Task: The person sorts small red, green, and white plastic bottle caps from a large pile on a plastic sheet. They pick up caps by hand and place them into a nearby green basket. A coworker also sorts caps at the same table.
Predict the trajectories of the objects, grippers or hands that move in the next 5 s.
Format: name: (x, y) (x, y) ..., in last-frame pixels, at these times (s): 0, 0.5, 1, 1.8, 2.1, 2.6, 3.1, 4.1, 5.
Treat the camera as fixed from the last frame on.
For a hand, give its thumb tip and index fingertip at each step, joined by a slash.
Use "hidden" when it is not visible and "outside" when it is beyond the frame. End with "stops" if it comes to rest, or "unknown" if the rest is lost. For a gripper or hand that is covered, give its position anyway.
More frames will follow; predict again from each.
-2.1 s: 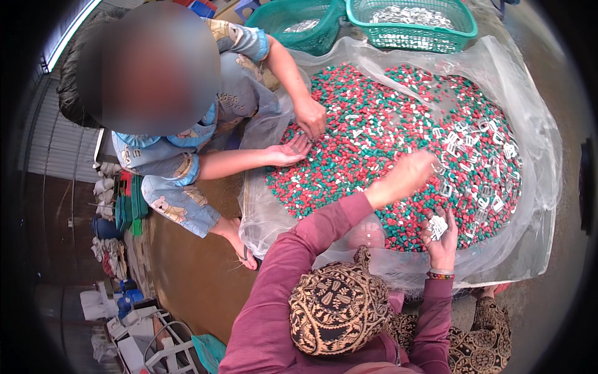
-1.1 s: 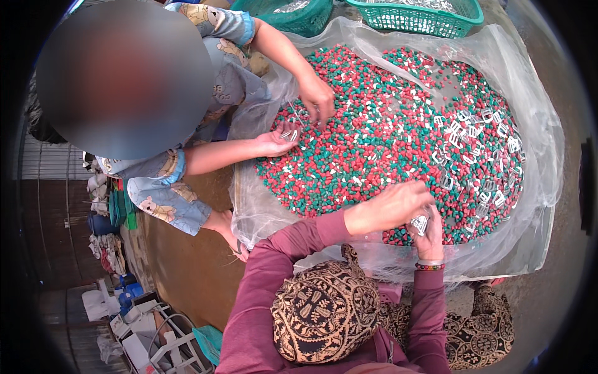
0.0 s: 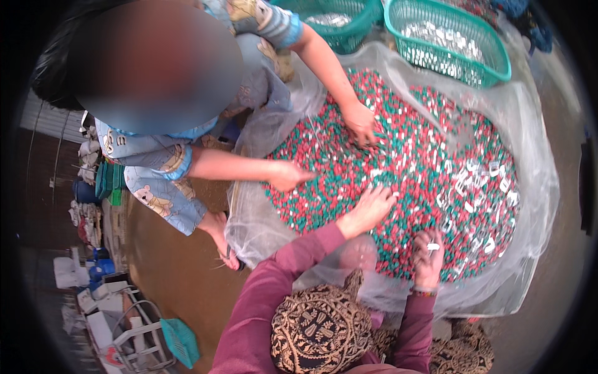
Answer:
bunch of silver metal buckles: (431, 247) (399, 27) hidden hidden hidden hidden hidden hidden hidden
bunch of silver metal buckles: hidden hidden hidden hidden hidden (388, 224) (401, 267) hidden (423, 210)
small bunch of silver metal buckles: hidden hidden hidden hidden hidden hidden hidden (429, 239) (437, 265)
left hand: (385, 208)/(390, 200) (376, 208)/(382, 195) (370, 194)/(373, 184) (412, 206)/(411, 217) (421, 220)/(421, 222) (391, 202)/(399, 213) (415, 271)/(424, 269) (399, 203)/(403, 191) (431, 204)/(443, 197)
right hand: (439, 229)/(434, 236) (422, 32)/(401, 43) (503, 208)/(502, 197) (428, 226)/(435, 217) (443, 228)/(438, 224) (446, 234)/(451, 220) (438, 210)/(445, 186) (434, 243)/(434, 233) (443, 264)/(442, 260)

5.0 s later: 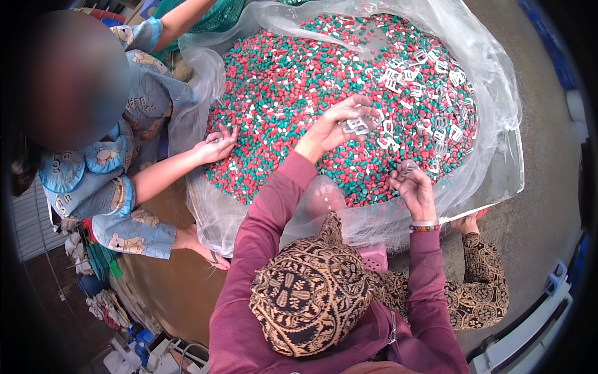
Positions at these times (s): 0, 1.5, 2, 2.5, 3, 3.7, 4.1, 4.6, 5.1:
bunch of silver metal buckles: (354, 125) hidden hidden (361, 93) (362, 113) (357, 124) (354, 132) (354, 145) (354, 157)
small bunch of silver metal buckles: (404, 174) (392, 168) (440, 175) (412, 164) (446, 163) (406, 143) (415, 152) (413, 162) (408, 155)
left hand: (358, 115)/(369, 103) (377, 123)/(372, 112) (377, 117)/(370, 102) (367, 105)/(367, 88) (358, 93)/(365, 96) (386, 134)/(381, 126) (351, 132)/(370, 110) (374, 177)/(372, 156) (355, 139)/(367, 140)
right hand: (410, 170)/(406, 167) (385, 168)/(386, 163) (442, 161)/(440, 152) (412, 162)/(418, 154) (452, 149)/(451, 147) (408, 149)/(414, 142) (415, 152)/(415, 143) (424, 157)/(420, 130) (409, 144)/(402, 140)

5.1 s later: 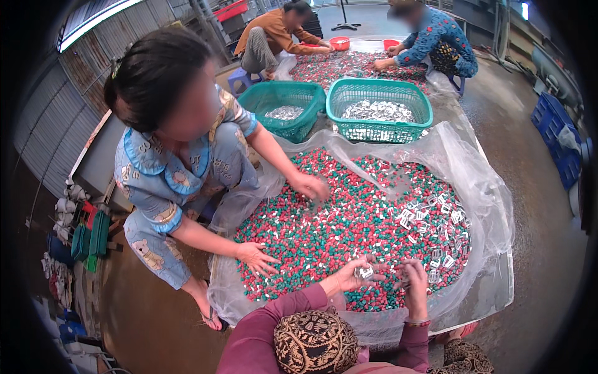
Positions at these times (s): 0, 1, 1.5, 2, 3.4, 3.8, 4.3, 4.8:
bunch of silver metal buckles: (363, 273) hidden hidden (347, 230) hidden hidden (342, 236) (347, 238)
small bunch of silver metal buckles: (406, 275) (436, 282) (390, 265) (395, 267) hidden (408, 282) (401, 269) (395, 257)
left hand: (368, 259)/(377, 262) (416, 250)/(421, 247) (366, 262)/(374, 259) (354, 236)/(354, 227) (352, 234)/(349, 230) (346, 233)/(341, 217) (341, 225)/(344, 226) (382, 258)/(382, 252)
right hand: (407, 266)/(403, 263) (442, 276)/(455, 268) (391, 273)/(394, 265) (397, 262)/(394, 260) (383, 263)/(386, 257) (406, 279)/(409, 269) (422, 271)/(430, 260) (396, 264)/(396, 261)

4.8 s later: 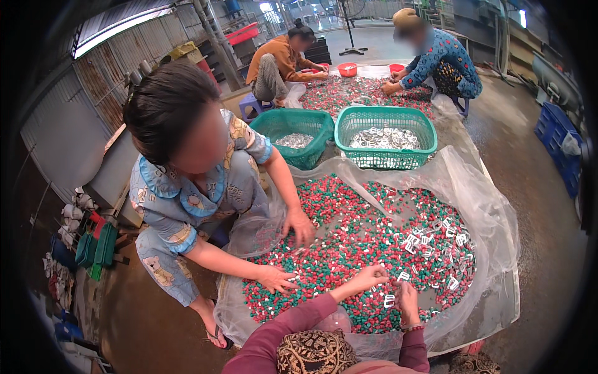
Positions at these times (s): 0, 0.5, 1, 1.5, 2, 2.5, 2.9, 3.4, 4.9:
bunch of silver metal buckles: (354, 261) (359, 262) (364, 264) (363, 269) (361, 274) (374, 299) (362, 280) (346, 289) (395, 291)
small bunch of silver metal buckles: (402, 280) (401, 290) (433, 296) (415, 292) (401, 288) hidden hidden hidden hidden
left hand: (388, 280)/(389, 275) (390, 295)/(394, 286) (365, 247)/(376, 250) (385, 303)/(388, 292) (361, 261)/(369, 260) (374, 278)/(391, 287) (360, 264)/(367, 269) (344, 274)/(349, 280) (365, 287)/(362, 280)
right hand: (403, 287)/(403, 283) (403, 295)/(406, 283) (440, 279)/(433, 285) (404, 288)/(407, 281) (401, 293)/(411, 284) (387, 287)/(394, 271) (467, 270)/(477, 266) (465, 258)/(473, 252) (416, 273)/(400, 269)

